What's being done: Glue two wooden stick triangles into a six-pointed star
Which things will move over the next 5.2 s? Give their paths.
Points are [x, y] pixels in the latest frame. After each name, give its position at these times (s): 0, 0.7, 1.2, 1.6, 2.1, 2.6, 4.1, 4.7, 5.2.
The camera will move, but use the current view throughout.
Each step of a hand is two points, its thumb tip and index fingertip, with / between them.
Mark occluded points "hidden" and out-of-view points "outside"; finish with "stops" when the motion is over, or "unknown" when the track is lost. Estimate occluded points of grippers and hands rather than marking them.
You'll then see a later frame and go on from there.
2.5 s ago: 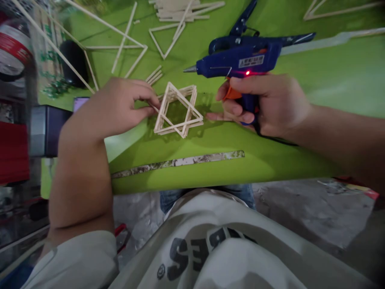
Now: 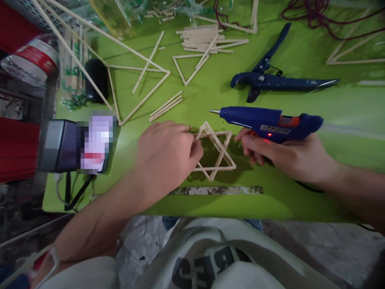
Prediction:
blue hot glue gun: [269, 124] [293, 128] [281, 130] [281, 130] [280, 129] [285, 125] [282, 122] [277, 123] [277, 124]
left hand: [195, 139]/[183, 160] [180, 142]/[194, 141] [186, 142]/[191, 146] [183, 142]/[192, 147] [180, 142]/[193, 146] [195, 169]/[199, 142] [179, 170]/[184, 149] [182, 173]/[182, 170] [183, 169]/[184, 175]
right hand: [234, 139]/[240, 143] [264, 141]/[243, 144] [255, 147]/[238, 149] [254, 147]/[239, 149] [254, 148]/[238, 150] [256, 141]/[241, 146] [256, 136]/[243, 142] [252, 139]/[242, 143] [246, 144]/[242, 144]

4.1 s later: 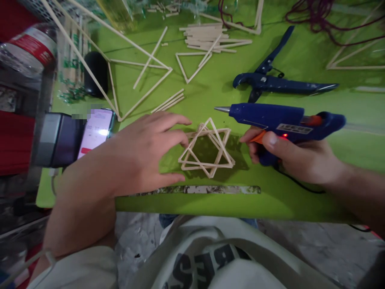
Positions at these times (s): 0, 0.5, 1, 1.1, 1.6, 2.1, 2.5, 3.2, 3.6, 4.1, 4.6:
blue hot glue gun: [283, 123] [278, 124] [278, 125] [277, 125] [278, 129] [281, 131] [274, 133] [271, 134] [268, 138] [282, 135] [270, 134]
left hand: [179, 168]/[184, 148] [182, 171]/[181, 169] [182, 167]/[183, 174] [185, 170]/[183, 172] [185, 164]/[185, 167] [185, 141]/[189, 139] [187, 140]/[189, 144] [181, 143]/[187, 136] [183, 139]/[186, 135] [182, 137]/[183, 134] [180, 136]/[183, 135]
right hand: [257, 136]/[243, 142] [253, 139]/[242, 143] [247, 143]/[243, 143] [246, 144]/[243, 143] [251, 140]/[244, 148] [260, 147]/[241, 150] [259, 149]/[236, 154] [252, 148]/[244, 153] [248, 151]/[247, 154] [258, 149]/[249, 151] [250, 147]/[247, 148]

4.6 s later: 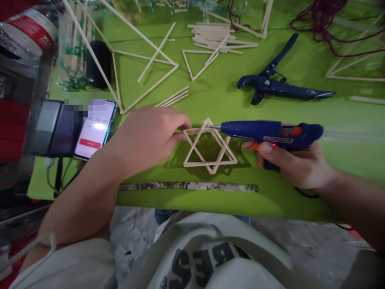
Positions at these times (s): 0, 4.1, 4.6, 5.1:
left hand: [183, 132]/[185, 132] [192, 126]/[191, 134] stops

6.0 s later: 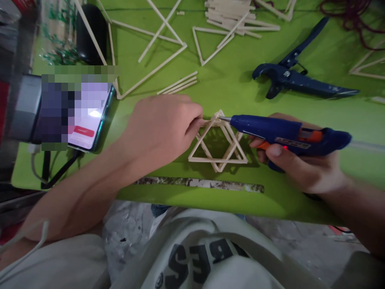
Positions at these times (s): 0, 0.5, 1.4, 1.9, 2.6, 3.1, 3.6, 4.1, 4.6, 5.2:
blue hot glue gun: [289, 136] [299, 136] [284, 135] outside [332, 110] [308, 111] [311, 113] [311, 115] [291, 124] [299, 118]
layered wooden stick star: [219, 142] [219, 142] [218, 142] [218, 142] [217, 141] [218, 141] [216, 142] [210, 141] [206, 142] [207, 142]
small wooden stick triangle: [219, 144] [219, 144] [218, 145] [217, 145] [216, 143] [217, 144] [215, 144] [209, 144] [205, 145] [206, 144]
left hand: [196, 118]/[192, 128] [195, 118]/[190, 129] [196, 118]/[190, 127] [196, 118]/[190, 126] [196, 118]/[189, 126] [196, 117]/[192, 126] [199, 116]/[195, 124] [193, 117]/[189, 124] [193, 117]/[189, 127] [188, 113]/[188, 120]
right hand: [261, 147]/[255, 143] [266, 151]/[258, 135] [258, 146]/[255, 141] [367, 139]/[317, 127] [306, 123]/[280, 128] [290, 125]/[280, 143] [291, 128]/[278, 143] [290, 128]/[279, 148] [280, 135]/[264, 141] [287, 127]/[265, 133]

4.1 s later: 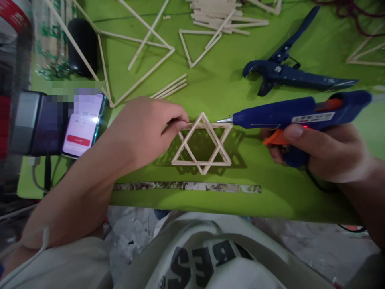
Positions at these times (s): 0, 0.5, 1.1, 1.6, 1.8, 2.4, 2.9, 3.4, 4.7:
blue hot glue gun: [301, 112] [280, 123] [287, 116] [290, 114] [289, 114] [289, 115] [288, 115] [284, 117] [283, 117]
left hand: [184, 121]/[183, 127] [184, 120]/[182, 130] [178, 118]/[179, 124] [186, 132]/[180, 139] [185, 133]/[178, 141] [184, 132]/[173, 144] [186, 133]/[172, 145] [183, 133]/[172, 144] [175, 118]/[175, 123]
right hand: [278, 128]/[272, 147] [267, 136]/[257, 141] [275, 127]/[256, 133] [277, 127]/[260, 133] [273, 127]/[258, 133] [273, 128]/[259, 131] [274, 129]/[260, 132] [273, 130]/[258, 131] [273, 131]/[256, 136]

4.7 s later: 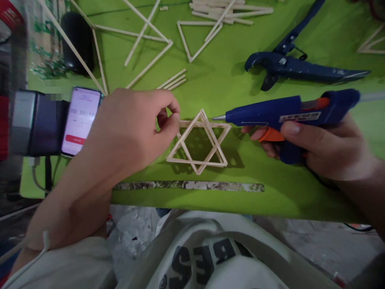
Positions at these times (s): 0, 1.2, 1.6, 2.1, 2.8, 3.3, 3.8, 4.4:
left hand: [174, 115]/[174, 121] [180, 120]/[173, 132] [180, 118]/[172, 129] [180, 118]/[171, 130] [177, 118]/[171, 131] [180, 118]/[171, 130] [180, 119]/[172, 132] [178, 120]/[171, 128]
right hand: [278, 127]/[260, 133] [273, 130]/[266, 147] [272, 133]/[267, 148] [269, 131]/[267, 147] [270, 132]/[268, 147] [270, 133]/[268, 149] [270, 130]/[260, 141] [261, 129]/[258, 136]

